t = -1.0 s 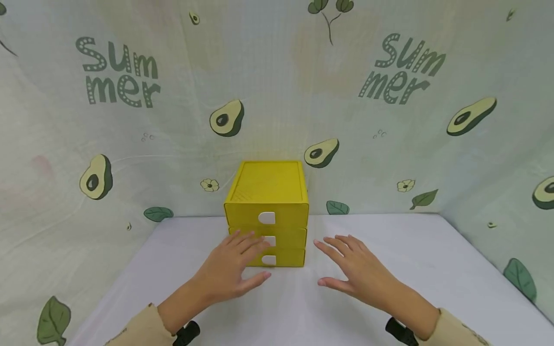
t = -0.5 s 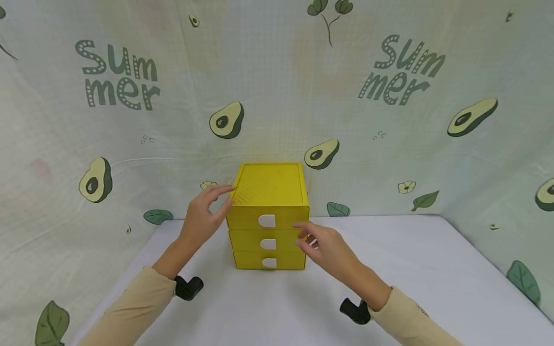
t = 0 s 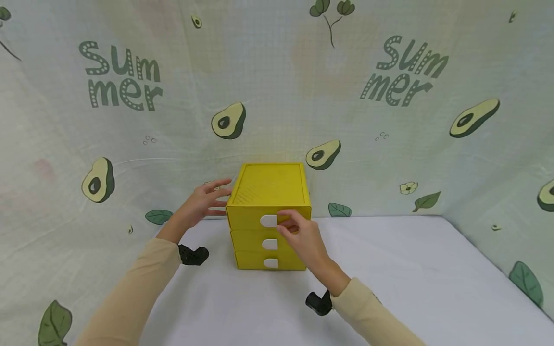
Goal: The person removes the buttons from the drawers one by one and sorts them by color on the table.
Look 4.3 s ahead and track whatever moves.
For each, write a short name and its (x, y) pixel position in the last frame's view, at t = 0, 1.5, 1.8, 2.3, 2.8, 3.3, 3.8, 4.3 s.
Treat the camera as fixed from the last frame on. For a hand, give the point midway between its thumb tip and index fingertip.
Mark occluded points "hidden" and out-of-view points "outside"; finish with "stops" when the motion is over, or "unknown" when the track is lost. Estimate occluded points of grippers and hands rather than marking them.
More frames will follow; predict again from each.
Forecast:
yellow drawer with white handle: (269, 218) (269, 221) (269, 223) (267, 231) (266, 236) (266, 242) (265, 246) (265, 250)
right hand: (277, 224) (274, 225) (274, 231) (273, 241) (273, 250) (273, 258) (273, 264) (274, 270)

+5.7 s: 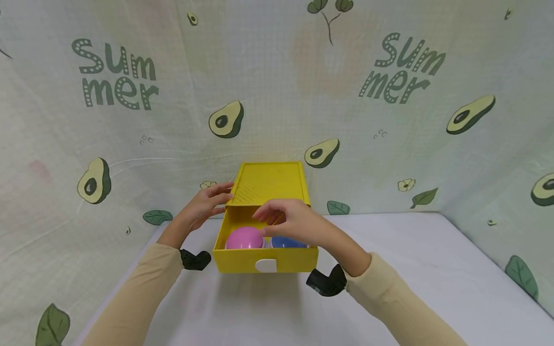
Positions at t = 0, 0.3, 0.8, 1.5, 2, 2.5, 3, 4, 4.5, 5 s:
pink dome button: (245, 240) (245, 240) (245, 240) (243, 241) (243, 240) (243, 241) (242, 235) (274, 211) (306, 209) (340, 215)
right hand: (258, 230) (253, 236) (254, 239) (246, 243) (245, 242) (245, 243) (245, 237) (275, 211) (309, 208) (345, 216)

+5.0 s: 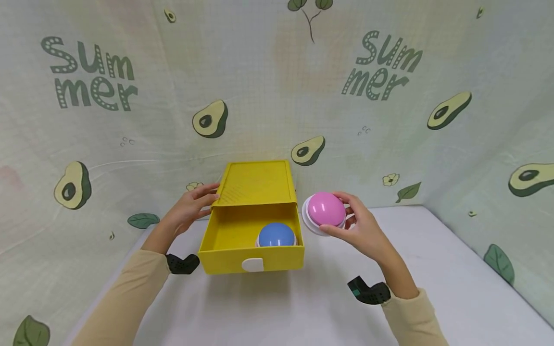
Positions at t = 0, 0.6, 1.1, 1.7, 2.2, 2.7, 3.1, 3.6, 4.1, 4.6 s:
pink dome button: (325, 212) (326, 226) (324, 237) (322, 239) stops
right hand: (329, 213) (332, 228) (329, 239) (327, 241) (325, 242) (325, 244) (328, 242) (326, 233) (310, 212) (286, 225)

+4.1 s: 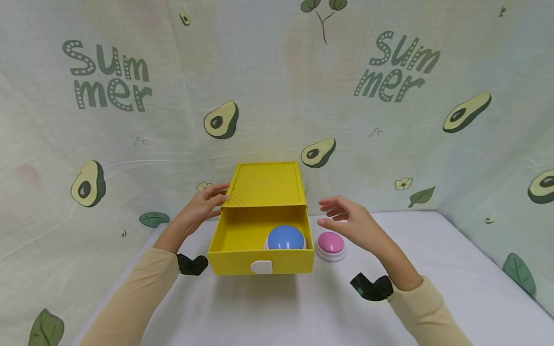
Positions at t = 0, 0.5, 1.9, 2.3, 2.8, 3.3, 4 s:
blue dome button: (286, 239) (286, 239) (283, 240) (280, 238) (276, 234) (277, 224) (307, 211)
right hand: (321, 214) (297, 228) (285, 244) (282, 244) (279, 236) (280, 226) (312, 209)

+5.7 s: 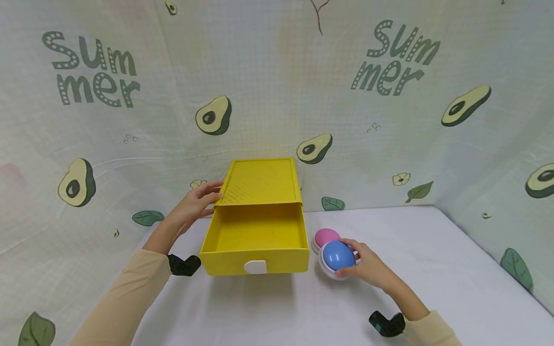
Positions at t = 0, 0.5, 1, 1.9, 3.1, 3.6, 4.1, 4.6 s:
blue dome button: (337, 259) (332, 270) (331, 273) stops
right hand: (340, 260) (336, 271) (335, 274) (336, 275) (328, 258) (307, 279) (272, 281) (266, 275)

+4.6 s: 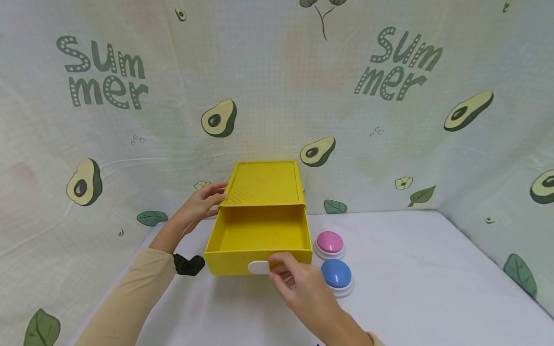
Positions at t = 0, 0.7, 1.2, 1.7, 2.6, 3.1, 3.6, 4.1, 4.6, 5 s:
yellow drawer with white handle: (258, 254) (258, 253) (257, 248) (259, 243) (261, 227) (262, 221) stops
right hand: (270, 275) (269, 272) (268, 266) (268, 256) (268, 233) (269, 225) (270, 222) (270, 222) (276, 241) (274, 249)

